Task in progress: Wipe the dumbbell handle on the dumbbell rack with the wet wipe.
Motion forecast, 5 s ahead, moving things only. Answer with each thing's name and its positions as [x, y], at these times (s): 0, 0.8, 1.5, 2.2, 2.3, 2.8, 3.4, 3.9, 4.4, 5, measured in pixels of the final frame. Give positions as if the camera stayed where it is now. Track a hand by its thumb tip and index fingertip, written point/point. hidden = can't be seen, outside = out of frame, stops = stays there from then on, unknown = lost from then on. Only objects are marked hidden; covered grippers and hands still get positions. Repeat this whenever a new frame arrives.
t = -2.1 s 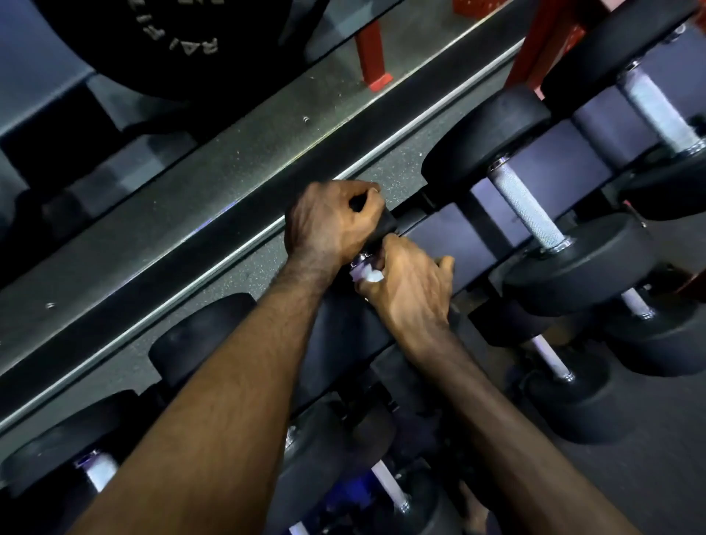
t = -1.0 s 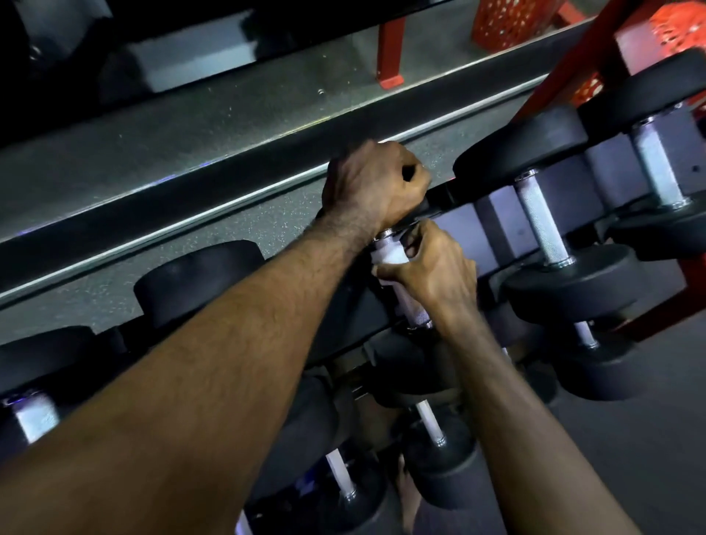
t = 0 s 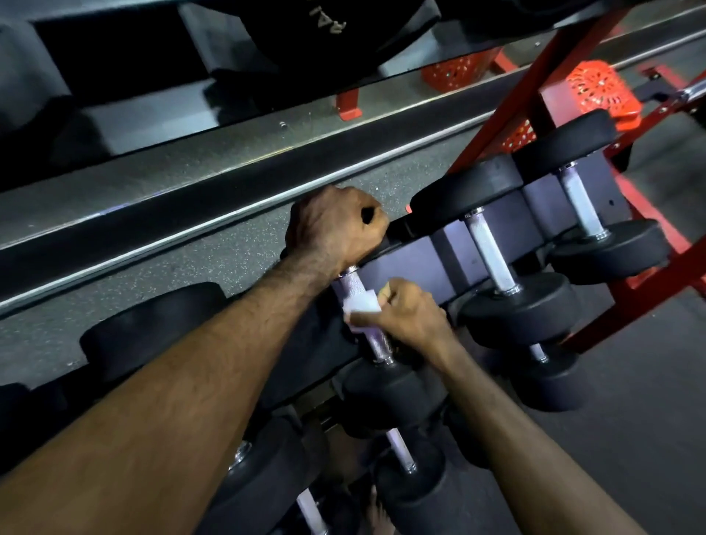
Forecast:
white folded wet wipe: [362, 306] [360, 287] [368, 298] [356, 317] [362, 330] [367, 296] [371, 313] [408, 301] [539, 220] [490, 237]
left hand: [377, 205]/[372, 208] [380, 202]/[374, 204] [382, 199]/[378, 195] [385, 200]/[380, 198] [384, 199]/[379, 197] [378, 202]/[375, 201] [376, 204]/[373, 202] [388, 201]/[380, 200] [503, 150]/[485, 140] [518, 139]/[494, 146]
right hand: [345, 316]/[386, 310] [350, 283]/[365, 290] [373, 311]/[358, 285] [378, 325]/[359, 321] [390, 342]/[363, 335] [368, 298]/[363, 290] [362, 327]/[382, 310] [406, 308]/[409, 299] [534, 223]/[544, 220] [491, 240]/[488, 239]

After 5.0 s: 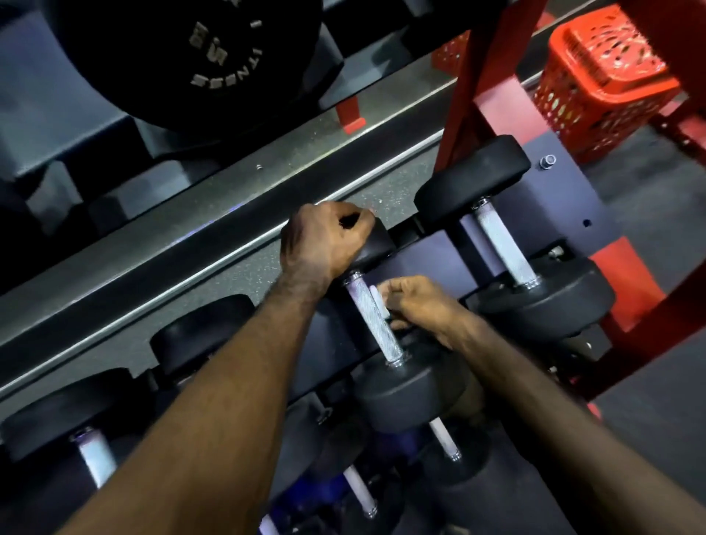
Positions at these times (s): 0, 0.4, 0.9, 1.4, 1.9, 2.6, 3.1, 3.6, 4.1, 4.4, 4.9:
white folded wet wipe: [379, 301] [368, 330] [360, 318] [359, 306] [375, 338] [369, 334] [366, 300] [381, 318] [360, 315] [360, 319] [353, 305]
right hand: [385, 304]/[373, 306] [386, 322]/[373, 323] [383, 315]/[365, 311] [376, 302]/[366, 305] [392, 332]/[380, 334] [392, 333]/[375, 331] [369, 295]/[370, 290] [385, 320]/[378, 312] [348, 344]/[357, 323] [354, 330]/[357, 325] [352, 318]/[354, 316]

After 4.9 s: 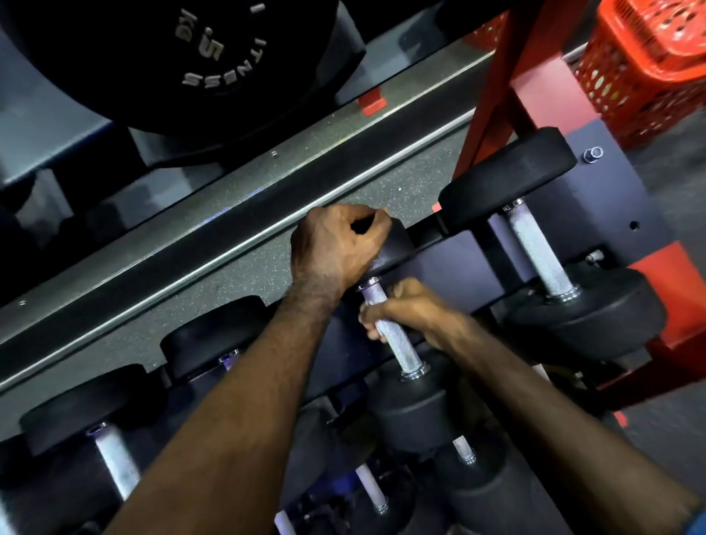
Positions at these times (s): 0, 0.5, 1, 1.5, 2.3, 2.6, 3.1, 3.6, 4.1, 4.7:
white folded wet wipe: [367, 310] [369, 314] [380, 337] [364, 312] [373, 305] [384, 326] [385, 327] [401, 353] [392, 332] [395, 319]
left hand: [386, 204]/[379, 210] [381, 203]/[377, 211] [382, 203]/[376, 215] [383, 203]/[377, 212] [380, 205]/[372, 218] [380, 206]/[373, 223] [382, 206]/[374, 228] [381, 206]/[369, 234] [378, 208]/[364, 242] [380, 210]/[364, 245]
right hand: [367, 324]/[369, 321] [377, 328]/[379, 327] [384, 353]/[383, 349] [362, 319]/[371, 317] [373, 301]/[386, 295] [383, 321]/[395, 316] [388, 328]/[399, 318] [405, 356]/[411, 340] [399, 335]/[399, 324] [385, 320]/[389, 316]

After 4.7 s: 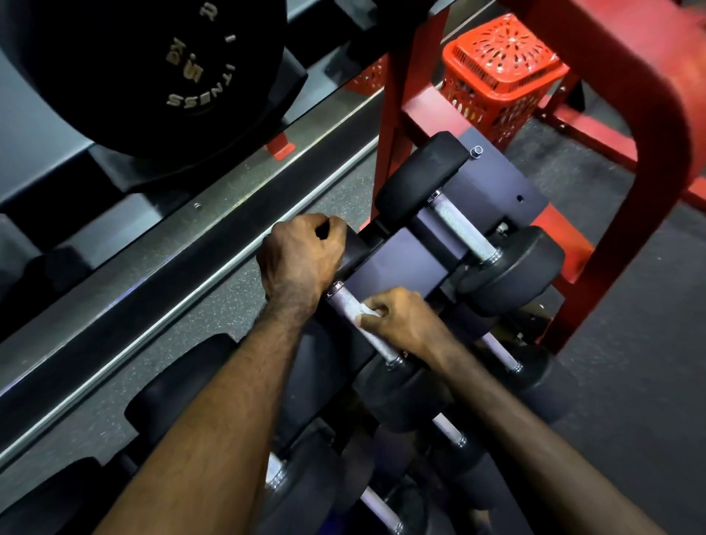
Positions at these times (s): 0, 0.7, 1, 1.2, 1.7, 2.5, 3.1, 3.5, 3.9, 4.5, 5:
white folded wet wipe: [367, 315] [493, 192] [471, 215] [461, 219] [451, 239] [441, 224] [467, 225] [471, 222] [470, 221] [457, 211] [443, 223]
left hand: [333, 216]/[326, 250] [463, 130]/[439, 130] [460, 124]/[428, 142] [453, 123]/[428, 136] [433, 117]/[414, 142] [433, 117]/[417, 144] [429, 118]/[420, 145] stops
right hand: [359, 318]/[361, 314] [508, 182]/[507, 197] [477, 215]/[467, 225] [455, 217]/[468, 219] [448, 247]/[459, 250] [444, 237]/[443, 231] [476, 226]/[457, 229] [465, 226]/[465, 222] [461, 229]/[466, 223] [454, 236]/[457, 221] [444, 232]/[442, 234]

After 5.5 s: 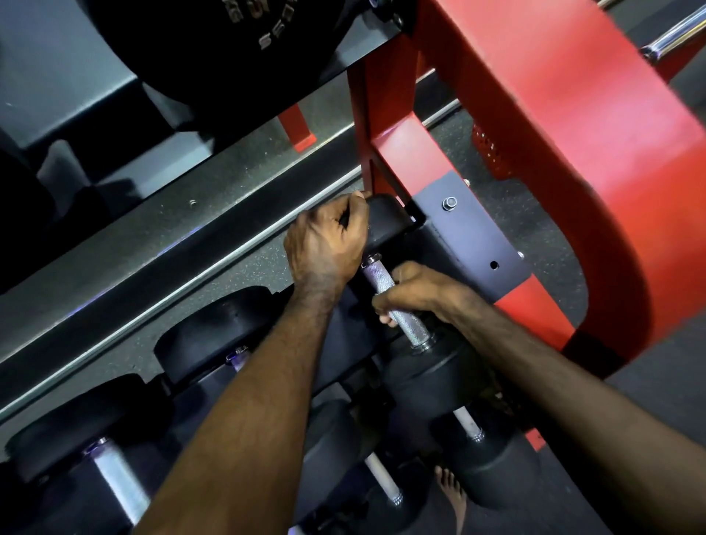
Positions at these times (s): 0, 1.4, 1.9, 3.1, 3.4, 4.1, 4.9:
white folded wet wipe: [378, 300] [411, 321] [403, 314] [396, 290] [380, 294] [391, 301] [389, 298]
right hand: [385, 316]/[387, 313] [408, 322]/[409, 311] [401, 318]/[411, 300] [388, 311]/[394, 301] [369, 317]/[378, 300] [386, 310]/[395, 307] [378, 299]/[390, 286]

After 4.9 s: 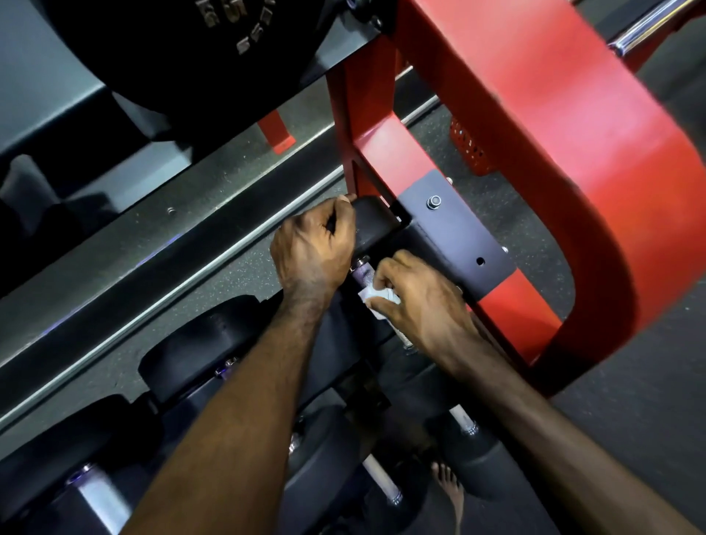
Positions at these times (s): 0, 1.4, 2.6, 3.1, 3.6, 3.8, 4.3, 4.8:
white folded wet wipe: [379, 300] [375, 289] [402, 285] [464, 384] [500, 484] [491, 423] [452, 381] [447, 395]
left hand: [338, 197]/[344, 200] [336, 195]/[342, 209] [339, 196]/[345, 195] [377, 323]/[384, 313] [480, 480]/[486, 474] [467, 455]/[464, 444] [432, 421]/[426, 401] [415, 403]/[423, 389]
right hand: [369, 302]/[379, 288] [376, 294]/[382, 281] [411, 284]/[399, 282] [487, 377]/[482, 353] [497, 477]/[491, 470] [489, 418]/[487, 419] [449, 378]/[443, 381] [462, 397]/[440, 398]

